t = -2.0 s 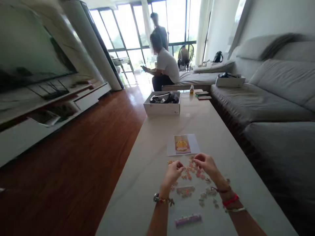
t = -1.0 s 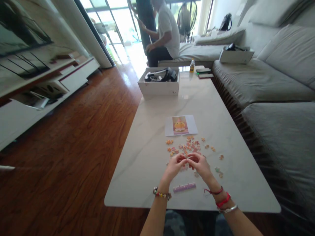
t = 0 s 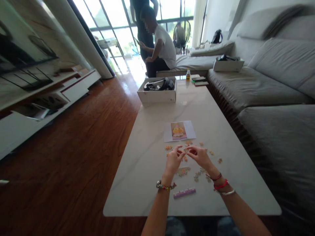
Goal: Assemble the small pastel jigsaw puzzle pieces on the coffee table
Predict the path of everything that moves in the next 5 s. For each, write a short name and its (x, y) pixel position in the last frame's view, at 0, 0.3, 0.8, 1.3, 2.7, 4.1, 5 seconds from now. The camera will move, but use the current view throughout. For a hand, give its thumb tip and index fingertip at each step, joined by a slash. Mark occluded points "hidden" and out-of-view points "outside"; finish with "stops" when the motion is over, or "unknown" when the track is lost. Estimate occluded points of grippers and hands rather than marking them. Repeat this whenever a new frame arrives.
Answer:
yellow-orange puzzle piece: (186, 151) (193, 165) (212, 152) stops
pale pink puzzle piece: (183, 152) (181, 168) (185, 163) (182, 159) (181, 160) hidden hidden
pale green puzzle piece: hidden hidden hidden hidden (207, 166) (209, 167) (191, 170)
left hand: (185, 153)/(184, 149) (183, 168)/(182, 161) (187, 165)/(186, 161) (182, 159)/(183, 158) (181, 163)/(183, 162) (184, 173)/(184, 168) (187, 175)/(188, 172)
right hand: (188, 154)/(186, 151) (196, 168)/(193, 166) (216, 158)/(214, 156) (206, 170)/(204, 167) (208, 165)/(206, 167) (210, 168)/(210, 168) (193, 170)/(190, 171)

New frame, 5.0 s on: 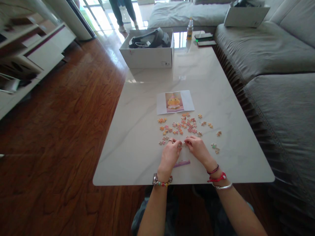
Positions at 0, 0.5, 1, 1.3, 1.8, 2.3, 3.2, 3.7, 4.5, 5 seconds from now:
pale green puzzle piece: (185, 143) (184, 144) (206, 139) (214, 144) (206, 140) (196, 142) hidden hidden hidden hidden
left hand: (180, 148)/(182, 145) (183, 147)/(181, 144) (181, 143)/(180, 141) (172, 138)/(171, 137) (175, 140)/(175, 139) (177, 146)/(177, 144) (153, 143)/(153, 140) (160, 145)/(161, 144) stops
right hand: (187, 143)/(184, 144) (185, 147)/(183, 146) (211, 138)/(209, 136) (217, 147)/(217, 144) (209, 142)/(209, 138) (199, 141)/(196, 142) (204, 135)/(202, 133) (188, 143)/(184, 146) (190, 144)/(187, 146) (188, 143)/(185, 144)

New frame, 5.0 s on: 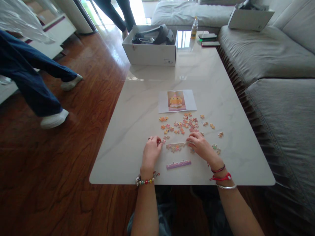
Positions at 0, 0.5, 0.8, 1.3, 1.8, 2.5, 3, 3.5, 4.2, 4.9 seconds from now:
gray-green puzzle piece: hidden hidden hidden hidden hidden (185, 141) (178, 141) (178, 139) (188, 143) (177, 140)
pink-green puzzle piece: hidden hidden hidden hidden hidden hidden hidden hidden (196, 145) (188, 144)
left hand: (161, 143)/(161, 143) (162, 142)/(161, 143) (162, 143)/(162, 144) (161, 142)/(161, 139) (185, 141)/(185, 140) (185, 141)/(184, 141) (177, 143)/(179, 142) (176, 140)/(177, 139) (185, 145)/(186, 144) (174, 142)/(177, 139)
right hand: (189, 143)/(187, 144) (189, 141)/(186, 139) (184, 138)/(182, 139) (193, 151)/(191, 147) (193, 147)/(192, 147) (187, 145)/(185, 141) (194, 141)/(191, 138) (204, 142)/(202, 138) (200, 145)/(197, 141) (190, 146)/(185, 141)

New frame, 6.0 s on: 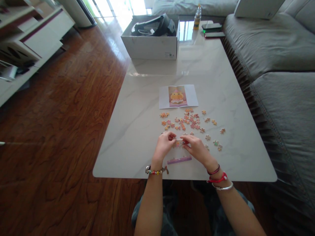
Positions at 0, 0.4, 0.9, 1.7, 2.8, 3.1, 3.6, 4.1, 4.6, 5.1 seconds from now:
left hand: (175, 141)/(177, 138) (175, 141)/(176, 139) (175, 141)/(177, 139) (176, 141)/(177, 139) (176, 142)/(176, 139) (179, 145)/(177, 139) stops

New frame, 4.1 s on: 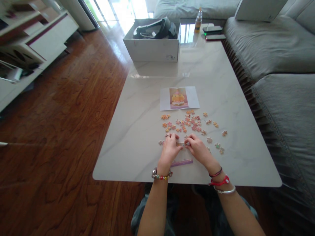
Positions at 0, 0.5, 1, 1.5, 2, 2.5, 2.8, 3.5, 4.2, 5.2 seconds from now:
pink-green puzzle piece: (185, 144) (184, 145) (185, 144) (185, 144) (184, 141) (183, 145) (182, 144) (184, 144) (186, 145) (188, 137)
right hand: (187, 145)/(185, 145) (189, 145)/(185, 146) (189, 145)/(185, 146) (187, 145)/(185, 146) (189, 142)/(185, 141) (186, 147)/(182, 146) (185, 144)/(184, 146) (185, 144)/(186, 144) (188, 144)/(181, 141) (193, 139)/(190, 138)

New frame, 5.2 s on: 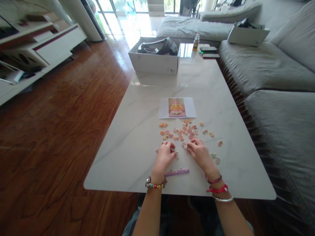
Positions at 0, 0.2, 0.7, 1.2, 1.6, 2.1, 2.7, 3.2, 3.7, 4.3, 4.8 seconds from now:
pastel puzzle piece: hidden (188, 151) (178, 154) (179, 154) (178, 153) (178, 153) (178, 154) (177, 153) (177, 154) stops
left hand: (173, 154)/(175, 150) (173, 155)/(175, 150) (172, 154)/(173, 151) (172, 155)/(173, 151) (175, 153)/(173, 150) (174, 153)/(174, 150) (179, 159)/(178, 150) (175, 156)/(174, 154) (175, 156)/(174, 154) (177, 156)/(175, 153) (174, 155)/(174, 153)
right hand: (190, 148)/(187, 147) (190, 149)/(187, 150) (179, 156)/(176, 151) (181, 155)/(178, 153) (181, 155)/(179, 153) (183, 148)/(180, 145) (180, 155)/(177, 155) (184, 155)/(178, 154) (182, 156)/(178, 157) (182, 155)/(178, 154) (180, 159)/(178, 155)

